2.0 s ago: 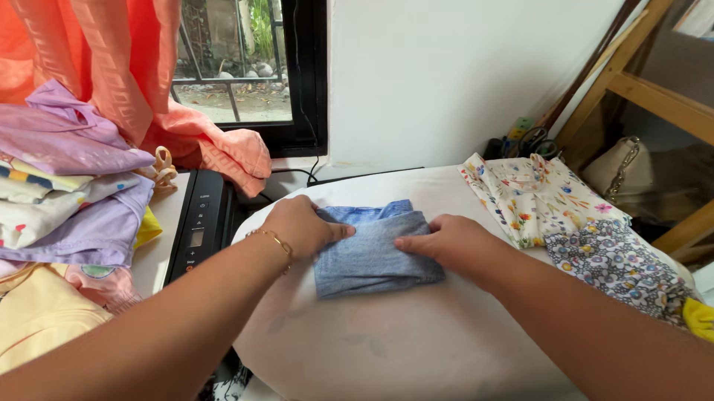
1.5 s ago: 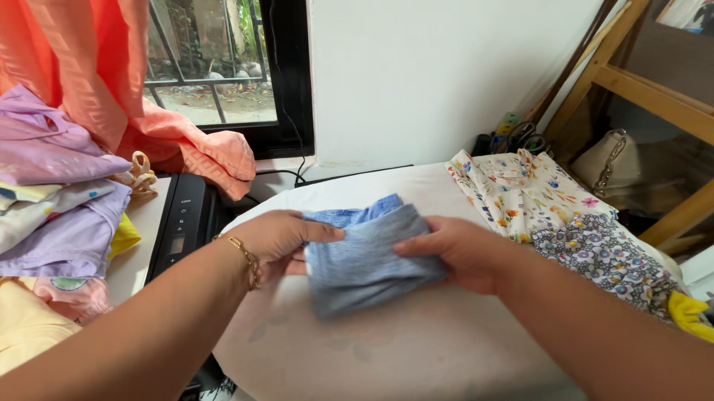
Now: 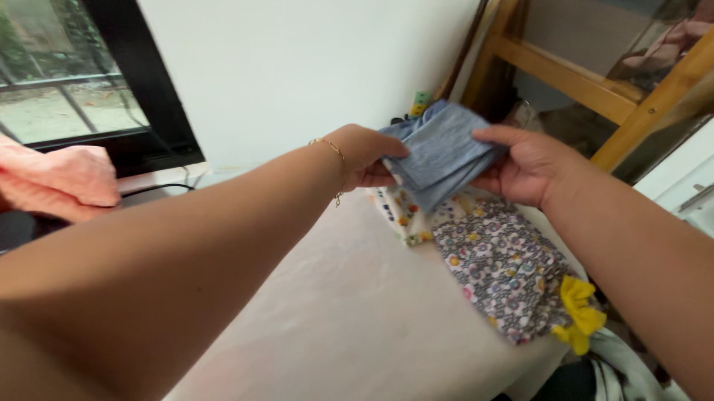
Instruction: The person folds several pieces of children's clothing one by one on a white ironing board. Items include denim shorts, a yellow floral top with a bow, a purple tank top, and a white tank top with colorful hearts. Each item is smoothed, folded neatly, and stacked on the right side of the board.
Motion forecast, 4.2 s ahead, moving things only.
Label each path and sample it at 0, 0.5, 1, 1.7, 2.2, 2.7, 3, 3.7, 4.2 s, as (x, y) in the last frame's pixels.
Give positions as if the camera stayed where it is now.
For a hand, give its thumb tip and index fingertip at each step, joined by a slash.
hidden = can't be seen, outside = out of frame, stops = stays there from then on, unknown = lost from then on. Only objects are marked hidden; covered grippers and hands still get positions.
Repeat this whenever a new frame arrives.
blue denim shorts: (440, 153) (436, 172) (438, 167) (468, 124) (530, 196) (532, 246) (516, 246) (490, 267) (490, 267)
left hand: (407, 150)/(405, 156) (398, 174)/(385, 180) (390, 168)/(385, 181) (473, 109)/(476, 99) (469, 177)/(495, 182) (477, 241)/(489, 246) (473, 243)/(488, 245) (341, 239)/(354, 243) outside
right hand: (477, 131)/(466, 134) (473, 166)/(500, 149) (407, 174)/(415, 143) (476, 103)/(455, 96) (543, 176)/(518, 186) (532, 191)/(540, 180) (483, 242)/(475, 194) (472, 162)/(465, 143) (69, 198)/(92, 177)

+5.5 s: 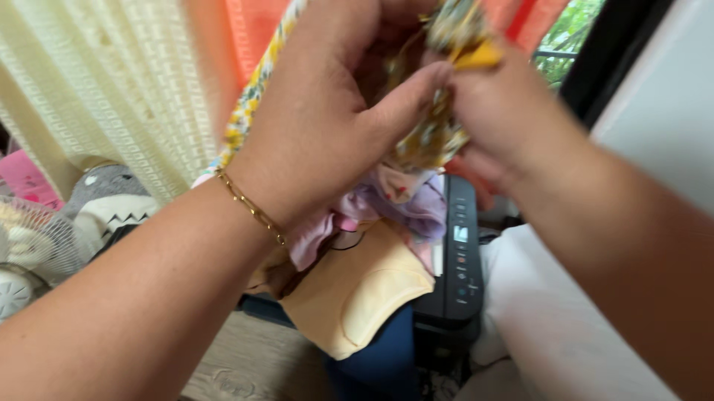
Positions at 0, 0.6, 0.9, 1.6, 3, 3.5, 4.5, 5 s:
yellow floral top with bow: (424, 106) (626, 205) (636, 336) (683, 363) outside outside outside outside
left hand: (437, 82)/(425, 20) (573, 146)/(561, 176) (620, 266)/(571, 264) outside outside outside (705, 91)/(691, 81) outside
right hand: (423, 50)/(414, 22) outside/(705, 96) outside outside outside outside outside outside

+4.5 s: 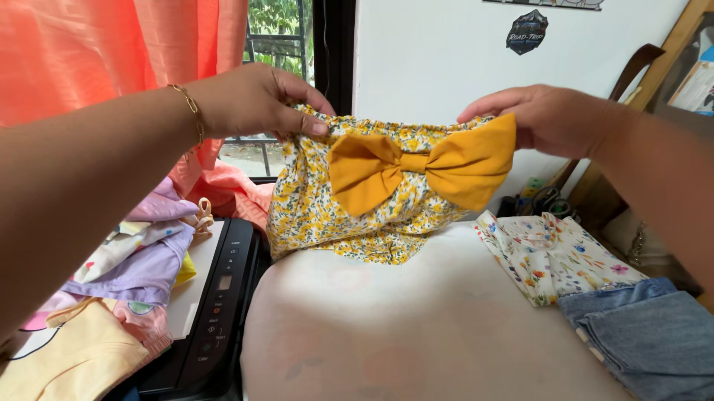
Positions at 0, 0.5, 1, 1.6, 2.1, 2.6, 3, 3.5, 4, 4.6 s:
yellow floral top with bow: (379, 189) (367, 176) (394, 166) (401, 146) (388, 238) (396, 328) (386, 307) (382, 312) (381, 296) (372, 204)
left hand: (320, 131)/(325, 122) (281, 45)/(291, 52) (303, 31)/(299, 42) (323, 38)/(327, 42) (280, 195)/(286, 189) (290, 275)/(296, 267) (311, 233)/(315, 235) (309, 272)/(303, 258) (414, 223)/(393, 226) (311, 80)/(319, 89)
right hand: (494, 126)/(463, 122) (498, 168)/(485, 173) (517, 50)/(497, 56) (503, 65)/(488, 58) (519, 197)/(497, 202) (530, 308)/(501, 308) (485, 257)/(473, 257) (466, 237)/(454, 227) (421, 200)/(407, 192) (487, 195)/(455, 197)

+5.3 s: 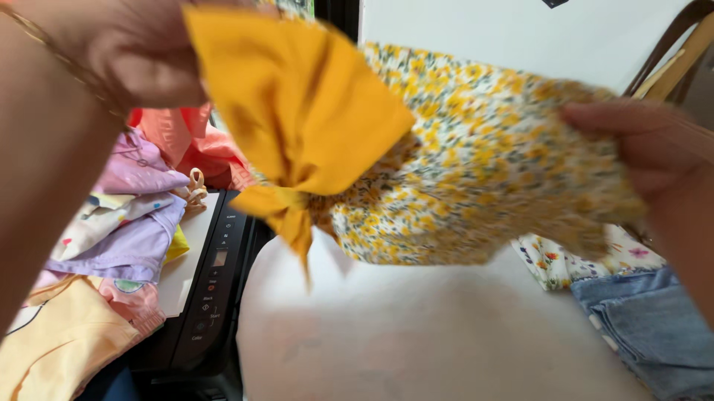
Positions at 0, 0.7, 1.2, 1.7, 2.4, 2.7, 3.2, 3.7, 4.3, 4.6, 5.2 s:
yellow floral top with bow: (418, 162) (417, 304) (416, 307) (414, 300) (414, 326) (417, 326) (416, 322) (415, 317) (412, 324) (410, 317) (404, 296)
left hand: (258, 23)/(276, 37) (303, 210)/(308, 214) (315, 187)/(314, 202) (316, 212)/(313, 206) (294, 265)/(302, 261) (279, 259)/(299, 256) (326, 247)/(303, 242) (334, 225)/(332, 197) (331, 260)/(323, 221) (299, 363)/(294, 335) (272, 310)/(283, 292)
right hand: (570, 106)/(531, 108) (473, 229)/(456, 240) (466, 209)/(454, 214) (478, 200)/(471, 199) (521, 276)/(490, 270) (527, 273)/(499, 270) (480, 250)/(503, 243) (476, 239)/(491, 210) (458, 268)/(475, 239) outside/(478, 392) (525, 337)/(521, 330)

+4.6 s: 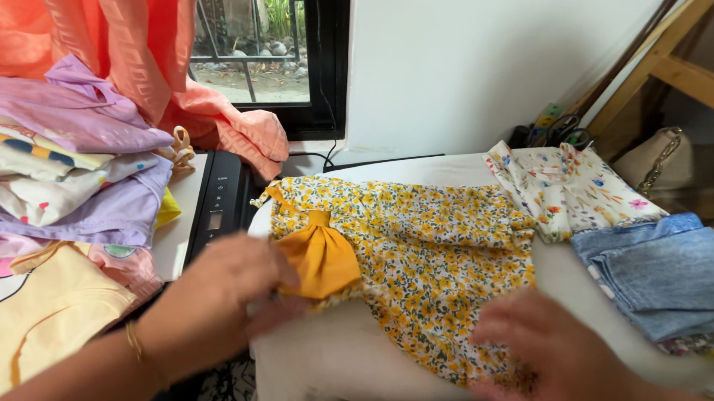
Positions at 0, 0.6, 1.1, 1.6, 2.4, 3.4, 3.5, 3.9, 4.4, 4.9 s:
yellow floral top with bow: (413, 265) (406, 245) (409, 234) (412, 235) (400, 234) (375, 233) (388, 231) (437, 241) (462, 240) (462, 239)
left hand: (302, 312)/(294, 286) (270, 262)/(280, 244) (310, 197)/(289, 199) (416, 226)/(411, 185) (326, 202)/(297, 196) (302, 181)/(303, 190) (313, 167)/(314, 177) (434, 144)/(422, 173) (441, 246)/(419, 230) (476, 216)/(462, 172)
right hand: (491, 373)/(480, 332) (524, 282)/(520, 275) (499, 225)/(509, 211) (468, 205)/(494, 172) (442, 229)/(463, 200) (374, 213)/(361, 198) (372, 237)/(364, 196) (499, 172)/(456, 184) (498, 218)/(487, 213) (447, 245)/(443, 199)

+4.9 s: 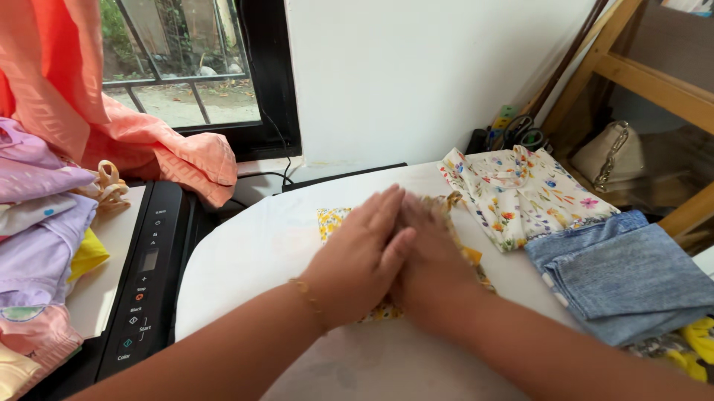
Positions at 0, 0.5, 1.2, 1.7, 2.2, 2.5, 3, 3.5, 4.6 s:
yellow floral top with bow: (402, 258) (395, 261) (382, 260) (376, 266) (331, 268) (335, 287) (474, 206) (587, 170) (535, 183)
left hand: (407, 237)/(395, 189) (370, 241)/(358, 205) (377, 214)/(343, 208) (359, 225)/(342, 223) (293, 288)/(296, 292) (318, 242)/(302, 221) (428, 188)/(429, 144) (543, 167)/(516, 130) (489, 196)/(465, 161)
right hand: (390, 264)/(384, 216) (384, 257)/(392, 216) (458, 293)/(441, 311) (428, 267)/(394, 279) (384, 252)/(377, 237) (386, 247)/(373, 251) (491, 180)/(464, 185) (579, 145)/(549, 146) (504, 195)/(504, 158)

